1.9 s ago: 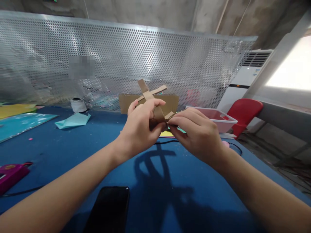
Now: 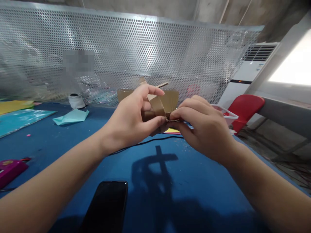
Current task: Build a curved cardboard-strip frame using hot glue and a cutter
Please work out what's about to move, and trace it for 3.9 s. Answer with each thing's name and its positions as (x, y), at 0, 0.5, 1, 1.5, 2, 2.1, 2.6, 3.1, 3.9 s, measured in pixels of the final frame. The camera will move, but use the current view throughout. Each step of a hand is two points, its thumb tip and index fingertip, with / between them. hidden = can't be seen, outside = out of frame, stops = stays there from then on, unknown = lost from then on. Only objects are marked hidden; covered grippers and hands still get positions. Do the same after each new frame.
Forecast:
curved cardboard-strip frame: (157, 110) (155, 116) (155, 121) (153, 110) (155, 112) (155, 113) (156, 108) (152, 96) (158, 143)
small cardboard scrap: hidden hidden hidden (233, 85) (218, 104) (218, 107) hidden hidden hidden
left hand: (164, 122)/(163, 97) (161, 117)/(156, 95) (162, 121)/(157, 101) (152, 109)/(147, 92) (157, 111)/(154, 99) (159, 113)/(156, 99) (161, 113)/(155, 96) (163, 111)/(157, 88) (166, 150)/(169, 130)
right hand: (174, 117)/(172, 123) (173, 118)/(170, 122) (176, 120)/(169, 130) (215, 87)/(217, 87) (212, 104)/(216, 107) (213, 106)/(215, 109) (211, 86)/(209, 84) (177, 108)/(176, 107) (177, 149)/(177, 155)

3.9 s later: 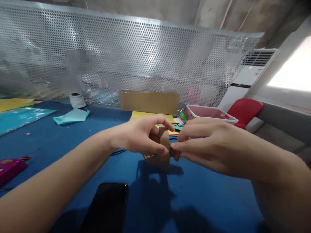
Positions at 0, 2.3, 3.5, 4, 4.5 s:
curved cardboard-strip frame: (161, 145) (177, 168) (176, 164) (181, 158) (178, 145)
small cardboard scrap: hidden hidden hidden (212, 159) (256, 85)
left hand: (170, 153)/(172, 132) (197, 159)/(193, 130) (194, 160)/(194, 129) (204, 166)/(203, 130) (192, 160)/(196, 116)

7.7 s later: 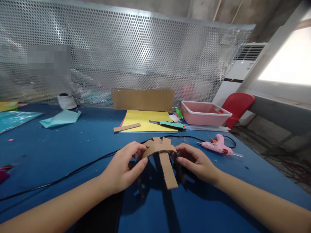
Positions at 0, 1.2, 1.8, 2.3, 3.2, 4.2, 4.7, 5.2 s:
curved cardboard-strip frame: (160, 154) (148, 121) stops
flat cardboard strip: (127, 127) (129, 125) (110, 106) (153, 162) (157, 173) (157, 182) stops
green and black cutter: (170, 125) (170, 125) (167, 123) (185, 119) (188, 161) (159, 177) (157, 177) (158, 174)
left hand: (145, 159)/(147, 155) (124, 128)/(124, 125) (116, 108)/(115, 109) (156, 158)/(154, 153) (149, 174)/(147, 164) (146, 177)/(151, 177) (148, 179)/(152, 177) (149, 179)/(150, 175)
right hand: (177, 159)/(173, 153) (160, 124)/(160, 122) (170, 123)/(170, 121) (188, 123)/(189, 122) (190, 166)/(180, 159) (177, 189)/(155, 179) (180, 188)/(156, 186) (182, 187)/(158, 176)

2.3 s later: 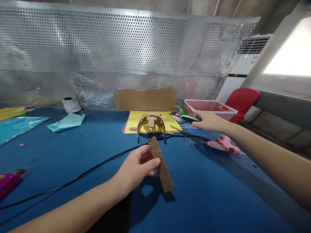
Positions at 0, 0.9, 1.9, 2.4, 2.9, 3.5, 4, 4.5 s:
flat cardboard strip: (161, 164) (164, 174) (165, 183) (165, 183) (166, 182) (165, 183) (161, 182) (159, 181)
green and black cutter: (190, 118) (195, 163) (166, 177) (165, 178) (165, 175) (163, 177) hidden hidden
left hand: (163, 160)/(160, 154) (157, 175)/(154, 166) (154, 178)/(159, 178) (156, 180)/(160, 178) (156, 180)/(157, 177) (156, 180)/(160, 178) (155, 180)/(158, 177) (155, 180)/(159, 181)
right hand: (193, 123)/(194, 121) (198, 167)/(187, 160) (186, 191)/(163, 181) (189, 190)/(165, 187) (191, 188)/(166, 178) (189, 191)/(168, 185) unknown

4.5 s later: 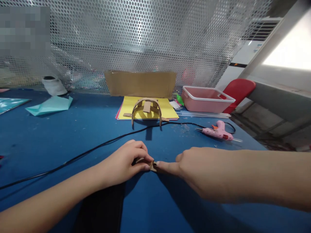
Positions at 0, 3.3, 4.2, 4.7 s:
flat cardboard strip: (153, 167) (161, 170) (161, 167) (162, 176)
green and black cutter: hidden (182, 175) (194, 172) (201, 170)
left hand: (148, 166)/(152, 166) (152, 167)/(154, 165) (150, 167)/(150, 166) (158, 165)/(159, 161)

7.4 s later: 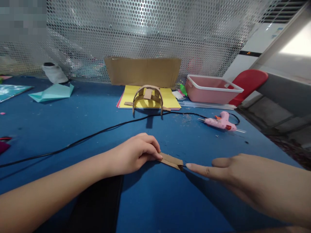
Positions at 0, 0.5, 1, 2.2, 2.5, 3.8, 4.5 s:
flat cardboard strip: (166, 159) (166, 159) (166, 158) (154, 155) (155, 151) (157, 157) (157, 154)
green and black cutter: (184, 167) (189, 171) (191, 133) (217, 146) stops
left hand: (157, 157)/(163, 162) (157, 157)/(162, 162) (151, 154)/(158, 156) (165, 167)/(153, 160) (166, 161)/(156, 153) (149, 157)/(152, 162) (146, 152)/(148, 159)
right hand: (228, 183)/(199, 174) (227, 188)/(189, 170) (212, 150)/(193, 135) (159, 150)/(163, 158) (156, 149)/(160, 152) (161, 158)/(162, 163) (164, 158)/(168, 162)

